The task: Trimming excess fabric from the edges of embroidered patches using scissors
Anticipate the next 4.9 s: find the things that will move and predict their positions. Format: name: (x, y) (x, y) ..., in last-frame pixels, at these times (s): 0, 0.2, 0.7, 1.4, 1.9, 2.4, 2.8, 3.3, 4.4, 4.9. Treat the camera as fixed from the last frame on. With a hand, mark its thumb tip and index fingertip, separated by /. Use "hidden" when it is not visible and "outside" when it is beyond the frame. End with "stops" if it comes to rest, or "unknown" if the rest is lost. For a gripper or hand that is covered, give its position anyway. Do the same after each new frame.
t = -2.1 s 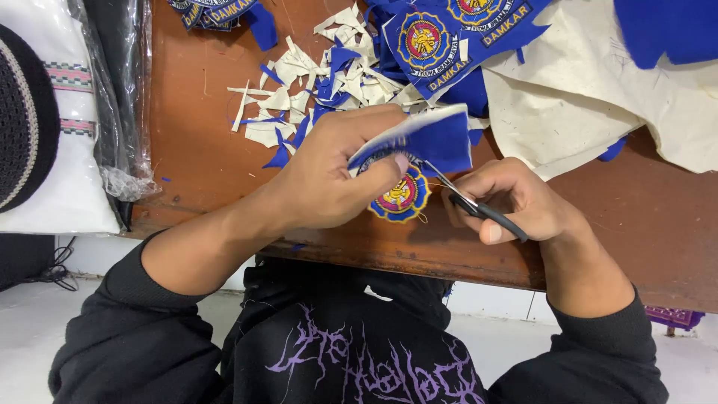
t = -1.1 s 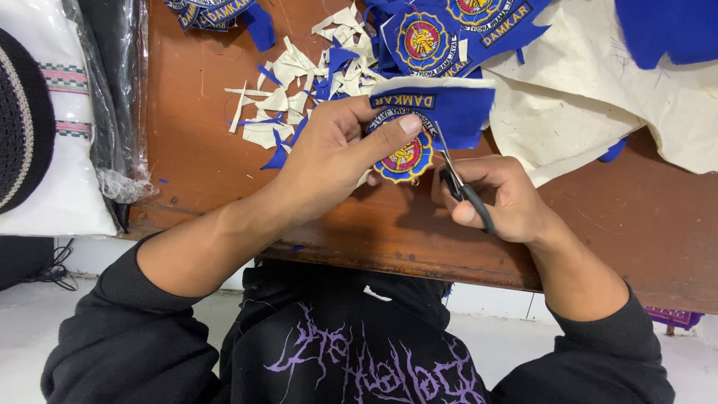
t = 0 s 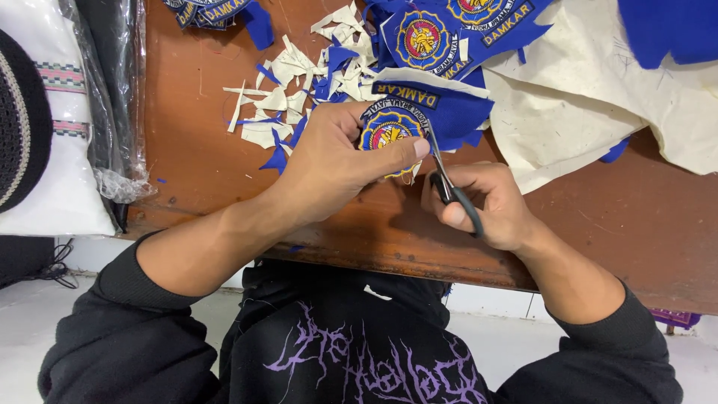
black-handled scissors: (445, 183) (449, 186) (450, 190) (449, 191) (446, 191) (444, 192) (479, 164) (495, 126) (488, 135) (488, 141)
blue embroidered DAMKAR patch: (413, 117) (412, 119) (414, 136) (412, 135) (411, 136) (411, 136) (398, 102) (436, 146) (435, 151) (433, 156)
left hand: (425, 145)/(415, 152) (424, 148)/(415, 155) (429, 161)/(405, 177) (429, 162)/(408, 174) (423, 167)/(403, 176) (424, 170)/(407, 173) (413, 129)/(408, 69) (436, 146)/(437, 143) (435, 158)/(429, 159) (439, 158)/(429, 171)
right hand: (443, 212)/(450, 217) (453, 210)/(452, 223) (449, 222)/(462, 221) (454, 227)/(458, 223) (453, 233)/(462, 227) (451, 231)/(461, 225) (442, 190)/(454, 195) (453, 153)/(457, 157) (451, 163)/(449, 155) (449, 163)/(457, 168)

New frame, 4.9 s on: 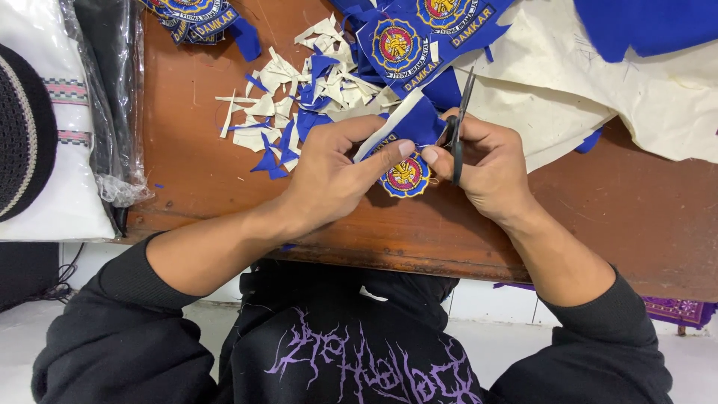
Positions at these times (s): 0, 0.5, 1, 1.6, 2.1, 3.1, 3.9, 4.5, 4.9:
black-handled scissors: (459, 130) (478, 115) (494, 116) (485, 140) (484, 140) (475, 144) (474, 143) (473, 145) (457, 161)
blue embroidered DAMKAR patch: (407, 146) (404, 132) (407, 142) (404, 144) (401, 140) (396, 131) (394, 137) (387, 122) (362, 105)
left hand: (410, 144)/(404, 158) (401, 132)/(410, 127) (405, 144)/(406, 150) (405, 143)/(405, 147) (406, 132)/(408, 132) (403, 143)/(398, 106) (389, 160)/(399, 124) (394, 114)/(394, 93) (359, 99)/(365, 72)
right hand: (424, 152)/(433, 158) (443, 131)/(444, 144) (438, 135)/(436, 134) (421, 152)/(433, 147) (422, 149)/(432, 147) (423, 155)/(429, 155) (421, 155)/(425, 150) (428, 158)/(437, 160) (448, 190)/(464, 198)

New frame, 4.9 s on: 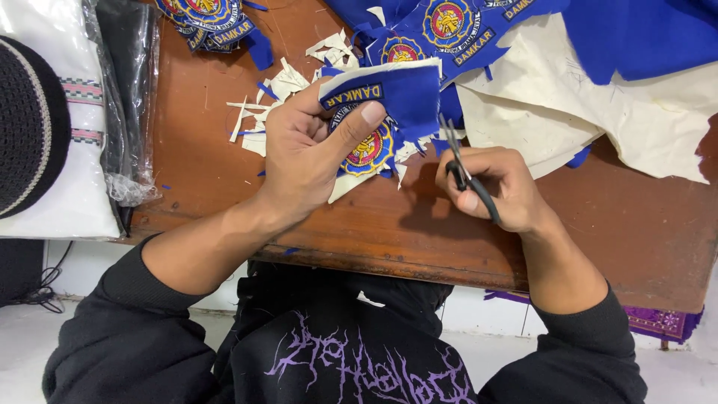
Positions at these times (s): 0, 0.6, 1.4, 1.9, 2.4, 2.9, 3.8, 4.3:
black-handled scissors: (461, 171) (434, 200) (440, 192) (438, 187) (438, 192) (439, 198) stops
blue embroidered DAMKAR patch: (377, 116) (384, 127) (407, 151) (402, 144) (402, 151) (398, 154) stops
left hand: (375, 110)/(380, 85) (387, 122)/(389, 100) (408, 151)/(397, 146) (407, 143)/(389, 160) (408, 147)/(383, 171) (408, 153)/(393, 170) (411, 156)/(383, 175) (412, 160)/(400, 172)
right hand: (454, 197)/(467, 206) (431, 235)/(445, 224) (433, 214)/(412, 203) (421, 206)/(427, 203) (423, 214)/(434, 214) (431, 219)/(442, 219) (438, 221)/(454, 223) (442, 223)/(458, 222)

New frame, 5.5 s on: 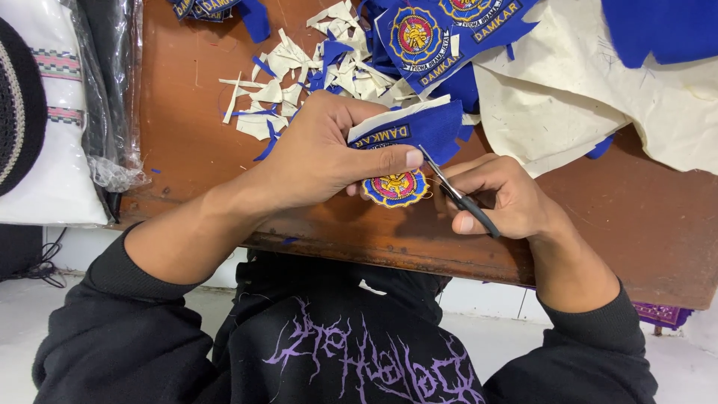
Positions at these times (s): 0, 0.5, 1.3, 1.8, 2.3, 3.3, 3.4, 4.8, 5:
black-handled scissors: (455, 194) (456, 194) (460, 178) (443, 176) stops
blue embroidered DAMKAR patch: (402, 150) (400, 151) (411, 128) (396, 122) (399, 118) (398, 119) stops
left hand: (422, 156)/(401, 171) (421, 158)/(414, 166) (423, 148)/(426, 133) (414, 129)/(415, 118) (414, 124)/(388, 147) (413, 126)/(380, 149) (413, 126)/(370, 152) (406, 120)/(394, 145) (406, 122)/(399, 149)
right hand: (451, 227)/(469, 219) (451, 228)/(480, 220) (451, 208)/(462, 210) (435, 204)/(452, 211) (426, 199)/(435, 211) (436, 201)/(456, 213) stops

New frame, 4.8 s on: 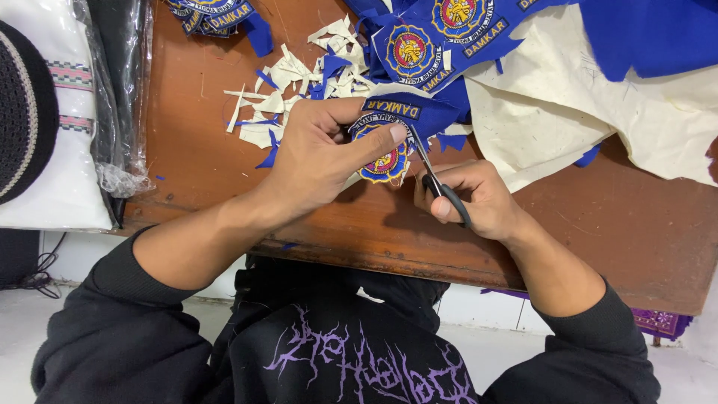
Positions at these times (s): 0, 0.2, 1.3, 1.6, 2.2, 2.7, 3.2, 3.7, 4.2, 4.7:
blue embroidered DAMKAR patch: (394, 130) (394, 131) (397, 134) (397, 133) (398, 140) stops
left hand: (402, 127)/(391, 151) (402, 129)/(396, 155) (404, 134)/(393, 160) (405, 132)/(393, 152) (407, 136)/(356, 160) (406, 137)/(383, 168) (414, 142)/(419, 140) (410, 140)/(413, 140) (411, 143)/(415, 143) (404, 136)/(408, 136)
right hand: (432, 206)/(450, 217) (433, 206)/(451, 217) (436, 206)/(450, 215) (437, 204)/(454, 216) (436, 206)/(449, 219) (435, 208)/(446, 222) (448, 205)/(443, 231) (441, 206)/(440, 229) (436, 208)/(445, 227) (436, 202)/(448, 224)

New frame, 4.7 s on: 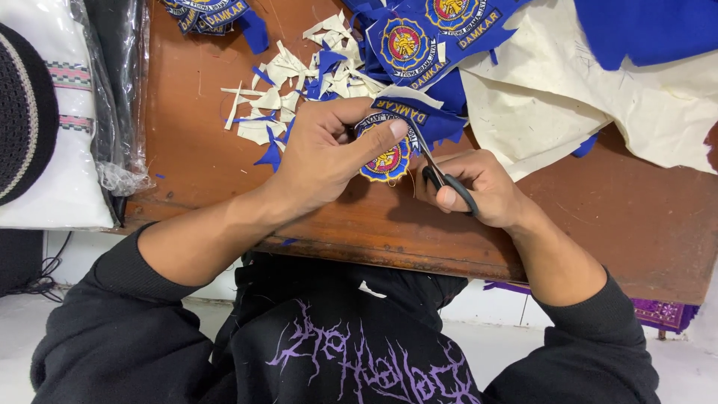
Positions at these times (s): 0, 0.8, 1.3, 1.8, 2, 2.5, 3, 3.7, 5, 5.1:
blue embroidered DAMKAR patch: (397, 131) (401, 132) (401, 131) (402, 136) (402, 136) (401, 138) (397, 145) (402, 152) stops
left hand: (400, 126)/(404, 127) (400, 132)/(403, 137) (403, 128)/(405, 136) (401, 132)/(402, 141) (400, 129)/(402, 140) (406, 128)/(409, 140) (399, 136)/(400, 145) (403, 148)/(404, 157) stops
right hand: (433, 191)/(446, 214) (437, 190)/(445, 215) (437, 188)/(446, 214) (444, 194)/(448, 218) (442, 196)/(448, 218) (444, 197)/(450, 218) (439, 202)/(454, 214) (430, 209)/(440, 221) (434, 204)/(444, 214) (434, 204)/(444, 214)

